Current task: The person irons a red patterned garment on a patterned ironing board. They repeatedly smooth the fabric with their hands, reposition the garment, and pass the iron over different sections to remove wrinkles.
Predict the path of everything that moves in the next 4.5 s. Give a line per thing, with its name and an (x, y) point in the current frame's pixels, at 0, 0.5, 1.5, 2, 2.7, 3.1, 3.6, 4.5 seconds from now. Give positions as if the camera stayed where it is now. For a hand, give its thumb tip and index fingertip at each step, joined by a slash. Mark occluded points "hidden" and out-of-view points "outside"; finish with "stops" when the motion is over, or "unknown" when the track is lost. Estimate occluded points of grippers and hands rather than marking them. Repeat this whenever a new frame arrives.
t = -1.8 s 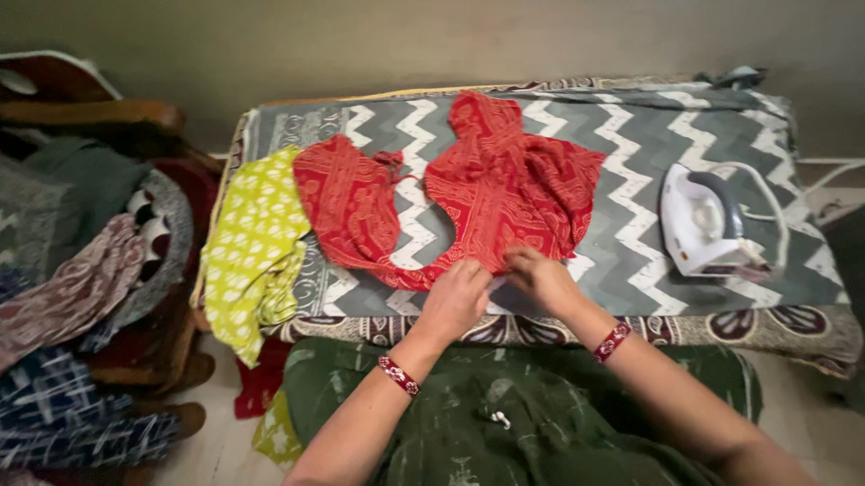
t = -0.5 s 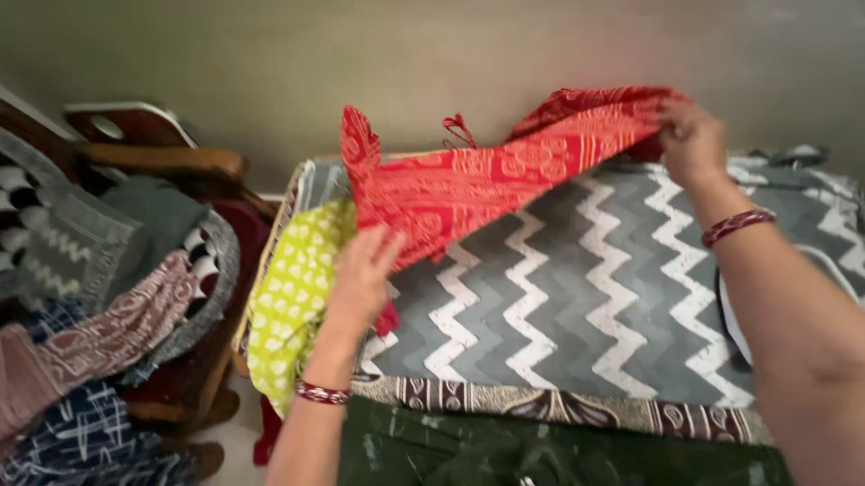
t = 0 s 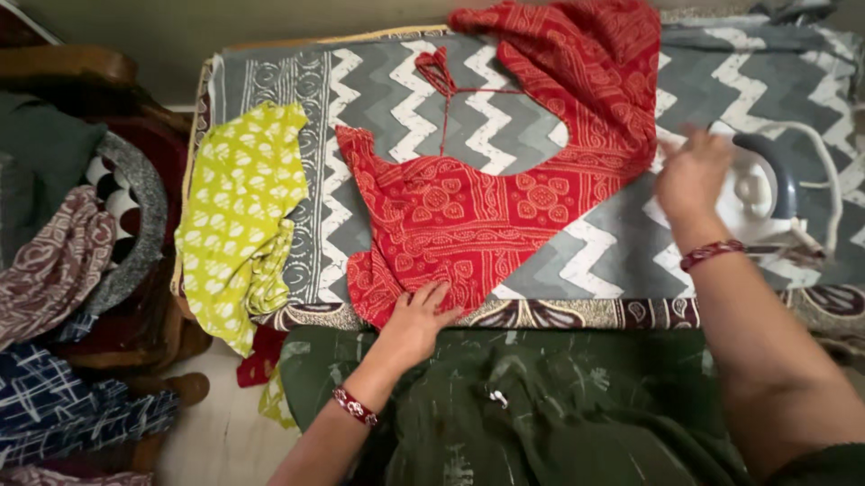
red patterned blouse: (541, 198) (517, 221) (517, 221) (517, 221) (514, 215) (529, 205) (530, 195) (566, 175)
white and gray electric iron: (746, 189) (688, 221) (522, 234) (494, 239) (464, 312) (441, 285) (459, 277) (545, 250)
left hand: (431, 329)/(456, 307) (490, 286)/(492, 255) (483, 283)/(470, 285) (372, 239)/(351, 233) (389, 235)/(387, 235) (389, 229)/(390, 227) (388, 228)/(386, 227) (483, 259)/(459, 225)
right hand: (671, 159)/(666, 154) (692, 206)/(698, 171) (515, 206)/(512, 175) (489, 213)/(484, 184) (464, 281)/(455, 250) (443, 254)/(439, 229) (457, 244)/(454, 212) (544, 217)/(551, 187)

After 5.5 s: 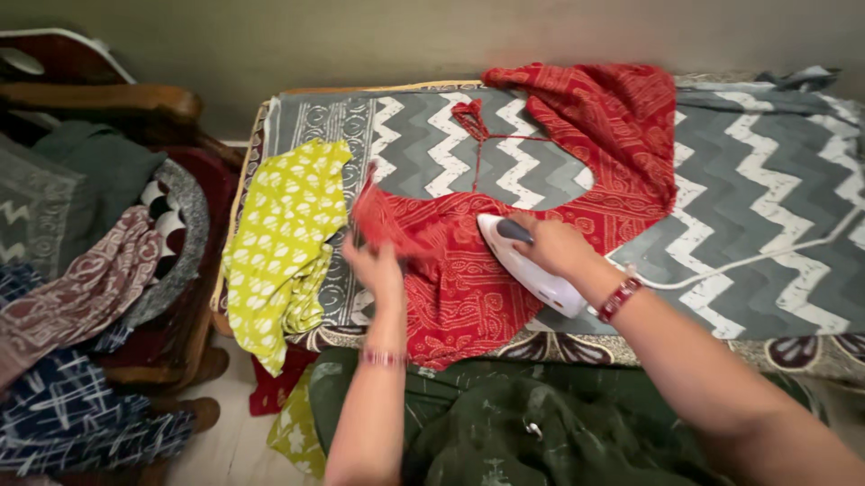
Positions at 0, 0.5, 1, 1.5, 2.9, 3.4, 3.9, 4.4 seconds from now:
red patterned blouse: (581, 216) (562, 224) (574, 220) (579, 212) (592, 209) (571, 221) (571, 221) (561, 230)
white and gray electric iron: (532, 263) (549, 290) (550, 274) (496, 225) (526, 240) (511, 253) (499, 261) (514, 282)
left hand: (388, 240)/(352, 229) (333, 219)/(320, 199) (438, 160)/(431, 154) (459, 240)/(451, 213) (453, 165)/(449, 159) (440, 244)/(451, 234) (427, 248)/(437, 232) (441, 221)/(423, 212)
right hand: (513, 248)/(511, 218) (536, 279)/(527, 245) (535, 259)/(533, 228) (479, 204)/(479, 180) (518, 220)/(513, 197) (495, 232)/(491, 211) (480, 241)/(475, 211) (499, 267)/(491, 238)

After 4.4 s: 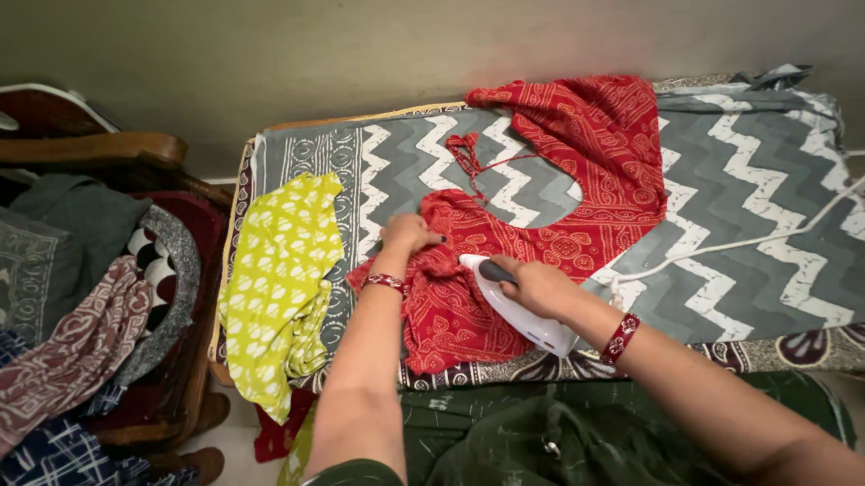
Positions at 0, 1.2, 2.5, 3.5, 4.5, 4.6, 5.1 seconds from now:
red patterned blouse: (561, 243) (561, 240) (577, 224) (580, 218) (549, 242) stops
white and gray electric iron: (520, 302) (493, 282) (510, 258) (503, 225) (620, 284) (626, 301) (773, 261)
left hand: (439, 243)/(421, 235) (408, 214)/(396, 198) (426, 198)/(435, 180) (438, 173)/(437, 161) (527, 318)/(527, 302) (527, 320)/(526, 304) (506, 324)/(514, 307)
right hand: (503, 289)/(493, 259) (472, 267)/(459, 243) (494, 236)/(493, 212) (490, 207)/(492, 183) (609, 258)/(613, 234) (614, 277)/(612, 249) (775, 225)/(793, 207)

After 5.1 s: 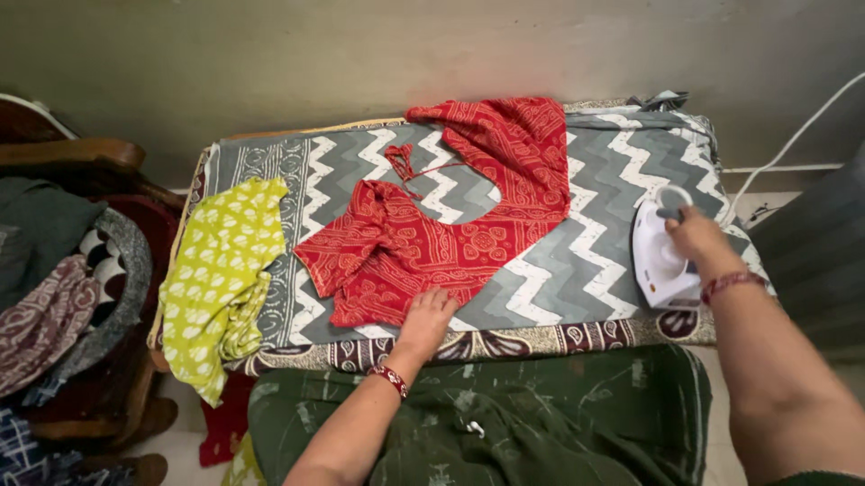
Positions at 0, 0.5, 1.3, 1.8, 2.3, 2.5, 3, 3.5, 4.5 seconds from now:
red patterned blouse: (480, 240) (479, 243) (443, 62) (500, 206) (508, 235) (507, 229) (502, 218) (508, 210) (506, 207)
white and gray electric iron: (668, 252) (673, 249) (673, 249) (673, 249) (673, 249) (677, 258) (536, 289) (478, 308) (475, 327)
left hand: (443, 316)/(451, 300) (451, 316)/(460, 301) (240, 117)/(241, 93) (406, 311)/(415, 301) (422, 335)/(420, 327) (406, 306)/(398, 300) (408, 304)/(403, 305) (417, 324)/(417, 295) (382, 301)/(379, 299)
right hand: (666, 222)/(681, 207) (482, 294)/(470, 279) outside (575, 239)/(564, 238) (665, 242)/(674, 233) (695, 246)/(716, 232) (537, 271)/(554, 263) (468, 310)/(486, 292) (458, 318)/(484, 315)

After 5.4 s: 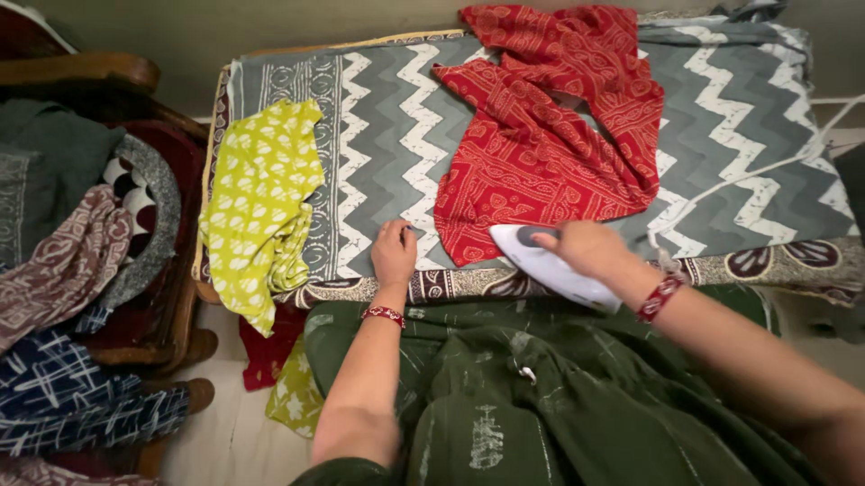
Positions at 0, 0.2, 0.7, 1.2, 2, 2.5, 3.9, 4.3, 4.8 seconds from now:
white and gray electric iron: (557, 265) (582, 256) (550, 195) (559, 193) (550, 215) (515, 218) (520, 192) (501, 203) (532, 201)
left hand: (406, 228)/(405, 223) (432, 229)/(432, 212) (486, 247)/(487, 233) (486, 246)/(487, 232) (471, 235)/(467, 207) (446, 223)/(438, 202) (475, 215)/(480, 194) (434, 217)/(427, 197) (442, 219)/(434, 200)
right hand: (535, 237)/(560, 239) (574, 225)/(576, 207) (544, 159)/(550, 139) (555, 159)/(562, 142) (544, 184)/(548, 161) (507, 189)/(508, 163) (513, 156)/(523, 131) (490, 173)/(495, 155) (528, 169)/(536, 146)

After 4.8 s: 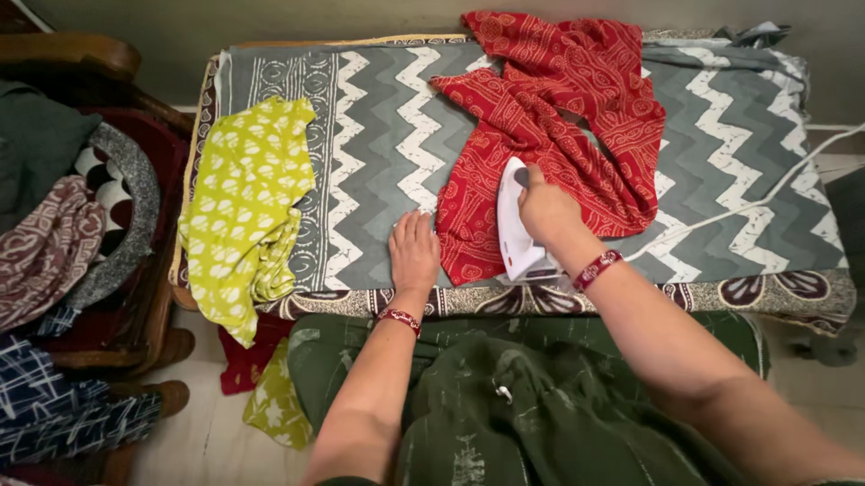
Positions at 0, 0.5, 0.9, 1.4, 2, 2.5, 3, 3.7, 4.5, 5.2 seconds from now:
red patterned blouse: (554, 138) (554, 138) (554, 138) (554, 138) (554, 138) (554, 138) (554, 138) (557, 147) (550, 183) (347, 176)
white and gray electric iron: (526, 221) (519, 226) (513, 238) (564, 237) (576, 214) (550, 272) (655, 299) (795, 224) (809, 233) (809, 233)
left hand: (433, 233)/(426, 213) (432, 235)/(427, 215) (430, 235)/(426, 215) (426, 235)/(421, 216) (426, 236)/(422, 216) (423, 235)/(419, 217) (459, 267)/(459, 236) (459, 275)/(465, 268) (487, 166)/(496, 152) outside
right hand: (524, 189)/(534, 166) (511, 189)/(519, 170) (502, 206)/(507, 187) (563, 210)/(574, 185) (568, 179)/(573, 155) (517, 226)/(519, 197) (610, 278)/(576, 250) (708, 189)/(741, 165) (561, 268)/(573, 250) (345, 285)/(336, 267)

